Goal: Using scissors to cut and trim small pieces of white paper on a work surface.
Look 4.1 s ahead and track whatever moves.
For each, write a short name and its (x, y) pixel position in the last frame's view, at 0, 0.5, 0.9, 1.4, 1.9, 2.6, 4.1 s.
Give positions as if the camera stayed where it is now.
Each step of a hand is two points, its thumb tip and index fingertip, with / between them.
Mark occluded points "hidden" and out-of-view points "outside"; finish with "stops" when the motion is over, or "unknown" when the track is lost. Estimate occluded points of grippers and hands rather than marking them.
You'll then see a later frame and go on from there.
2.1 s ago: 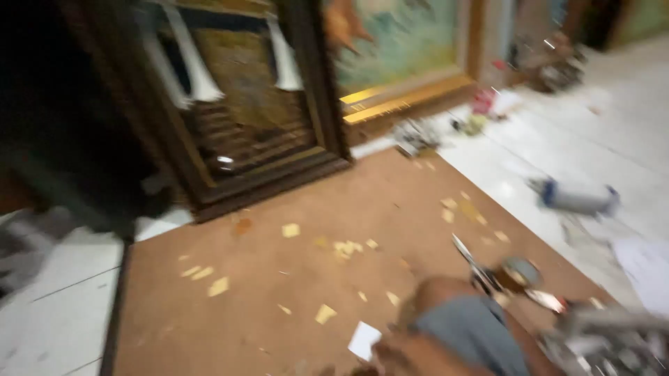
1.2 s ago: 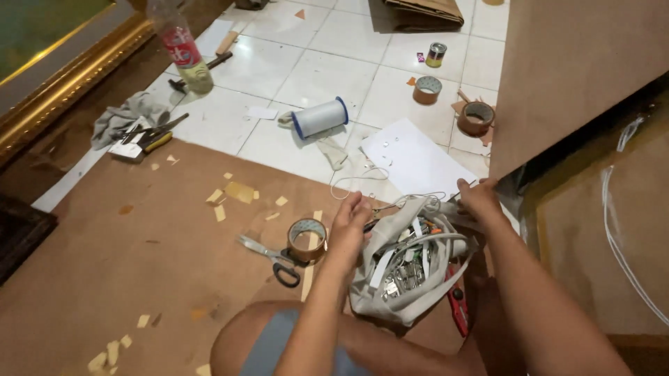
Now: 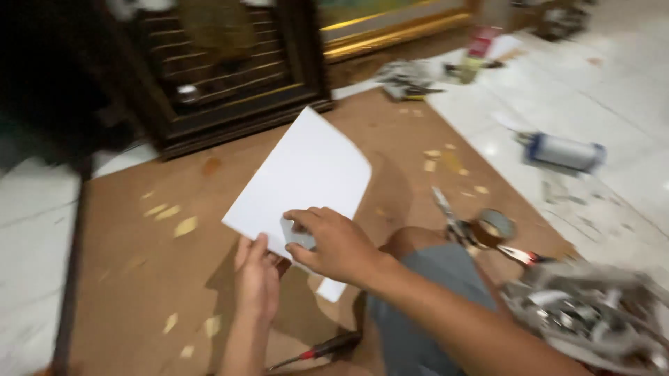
white paper sheet: (300, 183) (257, 247) (264, 230) (261, 229) (239, 256) (264, 261) (277, 270)
left hand: (265, 238)/(265, 221) (211, 272)/(217, 260) (214, 263)/(222, 265) (210, 262)/(212, 261) (226, 261)/(222, 257) (230, 264)/(241, 260) (250, 265)/(251, 260)
right hand: (297, 248)/(293, 214) (299, 221)/(312, 208) (321, 188)/(308, 187) (301, 216)/(300, 187) (262, 263)/(247, 241) (271, 256)/(279, 249) (270, 237)/(281, 238)

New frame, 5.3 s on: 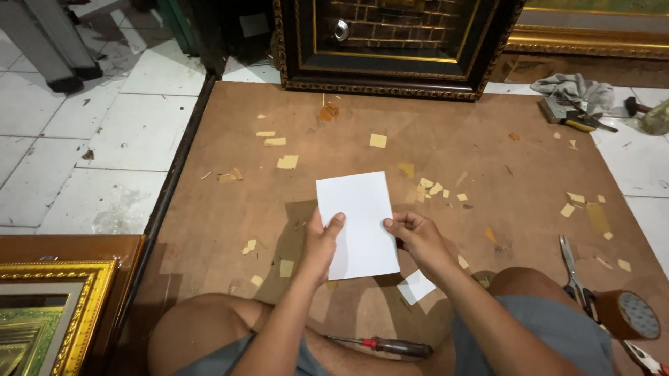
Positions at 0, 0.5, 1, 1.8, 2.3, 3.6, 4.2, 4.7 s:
white paper sheet: (358, 225) (370, 239) (372, 244) (337, 213) (339, 210) (326, 198) (313, 193) (314, 191)
black-handled scissors: (574, 281) (574, 281) (574, 281) (574, 281) hidden (404, 226) (384, 227) (377, 233)
left hand: (341, 216)/(329, 204) (354, 227)/(349, 212) (356, 233)/(353, 217) (320, 209)/(302, 203) (316, 211)/(320, 213) (322, 203)/(310, 205) (307, 203)/(312, 204) (309, 202)/(307, 198)
right hand: (383, 222)/(385, 222) (395, 211)/(396, 216) (408, 201)/(407, 212) (373, 232)/(380, 246) (508, 218)/(511, 220) (393, 236)/(393, 227) (410, 242)/(364, 245) (408, 242)/(358, 251)

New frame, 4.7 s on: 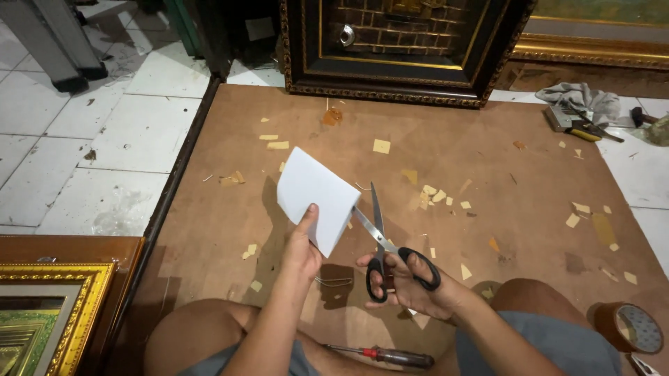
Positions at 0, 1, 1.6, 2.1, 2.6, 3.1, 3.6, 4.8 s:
white paper sheet: (318, 198) (323, 195) (335, 199) (332, 198) (346, 205) (307, 187) (357, 208) (303, 186)
black-handled scissors: (383, 243) (390, 238) (393, 235) (391, 238) (394, 235) (398, 237) (409, 221) (381, 243)
left hand: (313, 210)/(310, 205) (322, 213)/(303, 191) (332, 220)/(315, 196) (333, 218)/(310, 192) (347, 225)/(327, 201) (302, 207)/(286, 192) (340, 208)/(305, 192) (307, 207)/(317, 205)
right hand: (414, 254)/(362, 261) (404, 244)/(379, 253) (411, 247)/(390, 243) (402, 247)/(399, 249) (398, 241)/(402, 245) (426, 250)/(378, 241) (394, 233)/(403, 236) (416, 264)/(363, 258)

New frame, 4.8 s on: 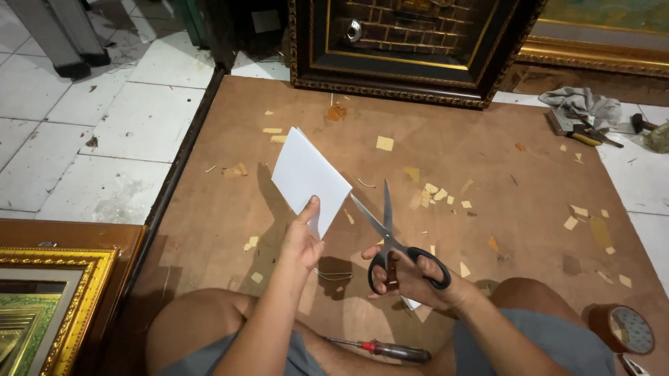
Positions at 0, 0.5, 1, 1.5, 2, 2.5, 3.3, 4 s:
white paper sheet: (309, 180) (332, 179) (329, 178) (338, 182) (347, 187) (349, 190) (328, 183) (365, 209)
black-handled scissors: (389, 239) (387, 224) (383, 226) (387, 225) (391, 224) (392, 218) (389, 217) (428, 204)
left hand: (313, 201)/(322, 199) (338, 205)/(325, 194) (335, 205)/(321, 192) (341, 208)/(327, 193) (347, 213)/(334, 197) (348, 216)/(335, 200) (338, 208)/(323, 196) (334, 206)/(323, 195)
right hand: (423, 261)/(368, 253) (418, 234)/(369, 232) (390, 246)/(374, 242) (395, 236)/(377, 236) (399, 229)/(389, 242) (403, 226)/(394, 237) (394, 241)/(382, 220) (408, 220)/(420, 215)

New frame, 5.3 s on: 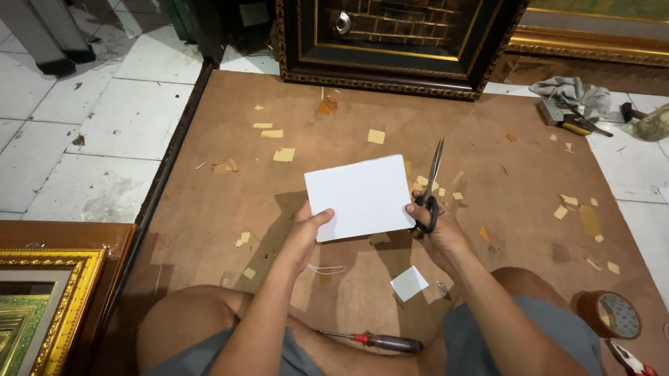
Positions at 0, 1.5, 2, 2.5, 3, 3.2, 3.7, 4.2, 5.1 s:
white paper sheet: (360, 197) (358, 201) (348, 193) (320, 176) (330, 180) (329, 178) (324, 180) (323, 180) (316, 170)
black-handled scissors: (429, 192) (425, 197) (413, 197) (372, 230) (366, 226) (366, 224) (361, 233) (381, 219) (369, 226)
left hand: (331, 211)/(324, 198) (344, 225)/(327, 205) (337, 217)/(318, 200) (313, 203)/(290, 190) (321, 206)/(301, 191) (319, 205)/(298, 191) (316, 206)/(293, 189) (315, 205)/(290, 190) (310, 197)/(286, 187)
right hand: (401, 208)/(412, 195) (399, 205)/(409, 202) (384, 211)/(397, 207) (363, 260)/(366, 235) (356, 252)/(361, 235) (357, 246)/(370, 231) (355, 255)/(366, 265) (371, 246)/(386, 253) (358, 250)/(370, 251)

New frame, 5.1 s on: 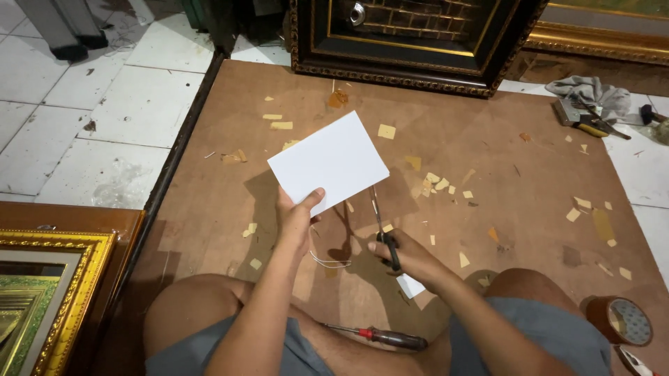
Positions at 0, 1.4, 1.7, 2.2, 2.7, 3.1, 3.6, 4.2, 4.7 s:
white paper sheet: (329, 163) (344, 171) (345, 172) (345, 172) (342, 172) (341, 174) (357, 185) (357, 188) (370, 195)
black-handled scissors: (379, 222) (361, 224) (361, 223) (362, 223) (359, 223) (359, 225) (367, 224) (367, 222) (376, 217)
left hand: (322, 191)/(298, 180) (335, 197)/(314, 186) (335, 198)/(315, 186) (336, 198)/(316, 187) (333, 197)/(314, 187) (332, 199)/(313, 187) (344, 209)/(324, 197) (346, 210)/(326, 200) (359, 220)/(339, 206)

